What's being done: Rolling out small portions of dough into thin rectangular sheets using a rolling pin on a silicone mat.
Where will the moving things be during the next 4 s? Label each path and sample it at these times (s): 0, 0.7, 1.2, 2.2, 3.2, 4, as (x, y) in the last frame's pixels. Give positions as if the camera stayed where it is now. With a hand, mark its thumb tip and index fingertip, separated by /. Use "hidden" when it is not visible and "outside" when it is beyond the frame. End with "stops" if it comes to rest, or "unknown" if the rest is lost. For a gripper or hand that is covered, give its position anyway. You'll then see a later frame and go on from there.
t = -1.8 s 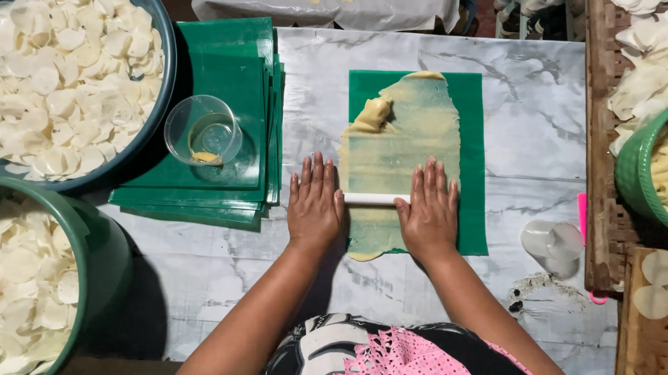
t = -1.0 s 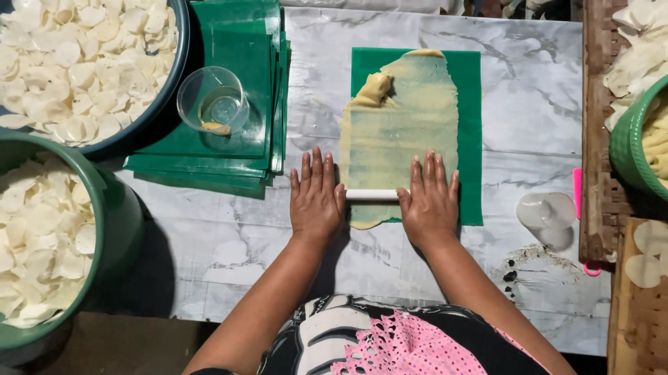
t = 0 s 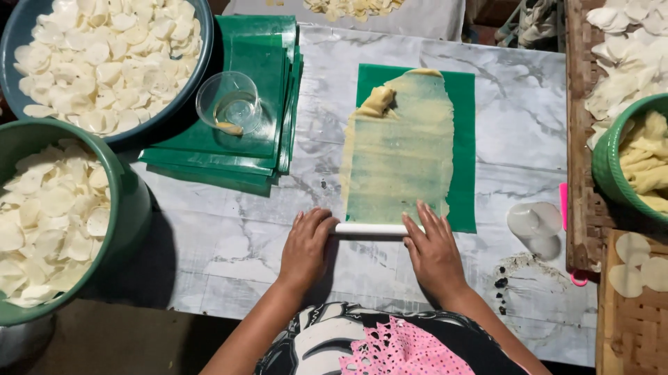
white rolling pin: (372, 229) (384, 102) (381, 88) (377, 103) (376, 107) (372, 98)
left hand: (331, 238)/(337, 218) (351, 108)/(357, 90) (354, 80)/(348, 63) (348, 88)/(339, 64) (348, 78)/(337, 53) (346, 75)/(335, 56)
right hand: (403, 240)/(403, 215) (404, 111)/(408, 91) (397, 72)/(408, 58) (394, 96)/(411, 73) (398, 83)/(408, 58) (390, 83)/(408, 56)

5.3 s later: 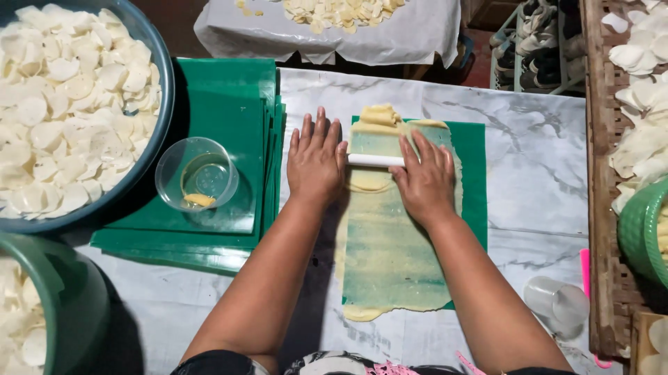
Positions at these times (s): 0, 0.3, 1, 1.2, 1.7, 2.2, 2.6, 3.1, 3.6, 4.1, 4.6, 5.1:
white rolling pin: (374, 160) (370, 189) (367, 183) (366, 193) (375, 144) (371, 178) (378, 137) (373, 132) (377, 150) (377, 124) stops
small lump of yellow dough: (379, 118) (379, 118) (379, 118) (379, 118) (379, 118) (379, 118) (379, 118) (379, 118) (379, 118) (379, 118) (379, 118) (384, 90)
left hand: (347, 142)/(336, 120) (338, 176)/(329, 152) (337, 165)/(326, 138) (334, 193)/(322, 162) (340, 89)/(320, 59) (337, 172)/(321, 142) (343, 122)/(331, 103) (343, 111)/(331, 83) (342, 141)/(330, 113) (346, 89)/(333, 53) (342, 91)/(325, 62) (345, 98)/(329, 63)
right hand: (393, 167)/(402, 136) (394, 200)/(398, 172) (388, 178)/(405, 151) (385, 210)/(407, 173) (394, 100)/(415, 68) (393, 188)/(395, 162) (396, 146)/(411, 118) (388, 129)/(413, 100) (388, 168)/(416, 134) (394, 98)/(426, 67) (390, 106)/(409, 77) (389, 110)/(389, 103)

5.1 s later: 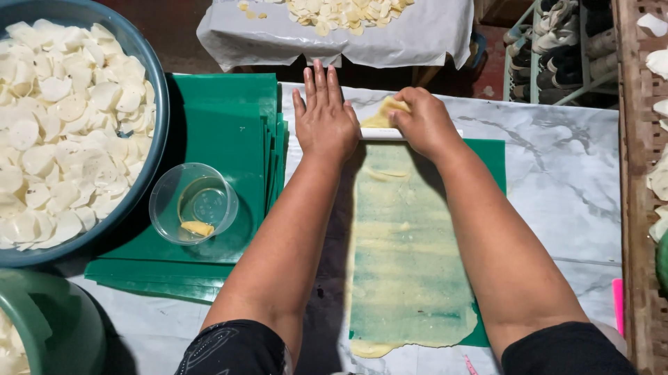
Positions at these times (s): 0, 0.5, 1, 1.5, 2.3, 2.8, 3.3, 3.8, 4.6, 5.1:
white rolling pin: (380, 133) (380, 130) (365, 123) (349, 104) (430, 245) (428, 241) (428, 264) (435, 252) (456, 259) (456, 253)
small lump of yellow dough: (388, 110) (515, 72) (487, 264) (499, 311) stops
small translucent plastic cup: (612, 335) (612, 335) (612, 335) (587, 336) outside stops
left hand: (346, 102)/(328, 66) (354, 93)/(329, 62) (348, 138)/(352, 114) (330, 119)/(330, 106) (413, 249)/(417, 239) (424, 248)/(417, 210) (422, 274)/(427, 243) (431, 241)/(418, 204) (444, 237)/(431, 201) (433, 224)/(424, 187)
right hand: (392, 114)/(392, 107) (535, 65)/(527, 59) (481, 262)/(498, 243) (527, 315)/(572, 299) (481, 240)/(489, 235) (473, 240)/(499, 214) (474, 282)/(494, 249) (473, 248)/(497, 220) (505, 244)/(507, 261) (498, 237)/(517, 216)

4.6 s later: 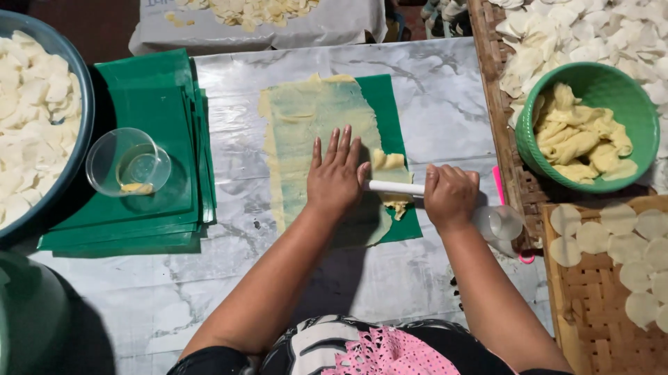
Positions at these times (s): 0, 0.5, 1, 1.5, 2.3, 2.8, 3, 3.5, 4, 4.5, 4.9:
white rolling pin: (388, 187) (387, 181) (364, 179) (375, 188) (371, 192) (362, 164) (357, 160) (365, 193) (363, 183) (362, 175) (366, 189)
left hand: (371, 165)/(358, 139) (361, 157)/(349, 128) (333, 152)/(315, 125) (349, 188)/(337, 160) (351, 185)/(340, 159) (342, 178)/(343, 162) (337, 173)/(336, 158) (342, 200)/(350, 187) (354, 176)/(343, 150) (348, 157)/(338, 132) (338, 153)/(323, 126)
right hand: (427, 167)/(433, 183) (419, 161)/(433, 141) (387, 151)/(401, 127) (394, 189)/(418, 161) (396, 193)/(405, 162) (386, 207)/(387, 200) (390, 187)/(392, 184) (404, 198)/(398, 179) (386, 175)/(400, 147) (382, 157)/(400, 131) (392, 154)/(406, 133)

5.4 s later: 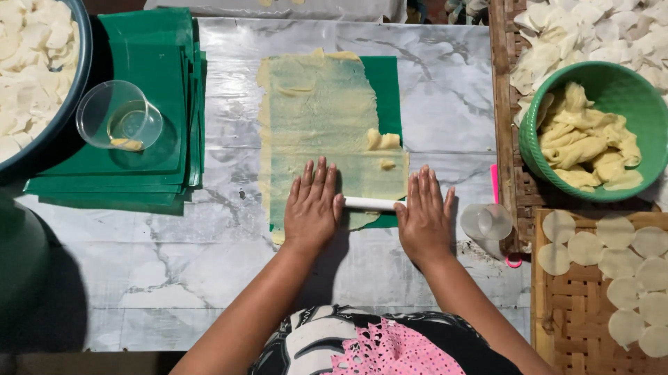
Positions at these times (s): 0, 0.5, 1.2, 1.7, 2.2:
white rolling pin: (369, 204) (368, 190) (368, 160) (371, 193) (382, 157)
left hand: (342, 197)/(333, 167) (345, 175)/(335, 144) (339, 111)/(321, 81) (340, 194)/(330, 163) (342, 157)/(350, 144)
right hand: (396, 203)/(412, 175) (390, 184)/(406, 152) (391, 117)/(413, 91) (397, 198)/(411, 168) (425, 171)/(420, 143)

